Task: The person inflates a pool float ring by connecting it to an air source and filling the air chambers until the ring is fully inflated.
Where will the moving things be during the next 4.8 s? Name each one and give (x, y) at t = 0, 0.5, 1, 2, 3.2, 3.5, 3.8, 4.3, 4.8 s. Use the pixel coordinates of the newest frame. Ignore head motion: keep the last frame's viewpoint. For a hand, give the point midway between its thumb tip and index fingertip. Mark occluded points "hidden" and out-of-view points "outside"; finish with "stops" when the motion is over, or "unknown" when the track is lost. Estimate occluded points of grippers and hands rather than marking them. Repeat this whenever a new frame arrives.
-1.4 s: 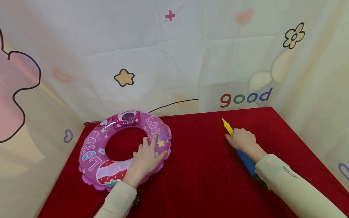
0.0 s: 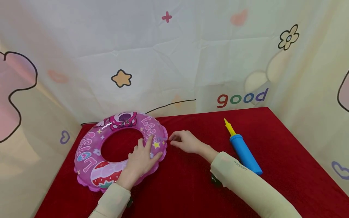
right hand: (172, 140) (167, 136) (164, 135) stops

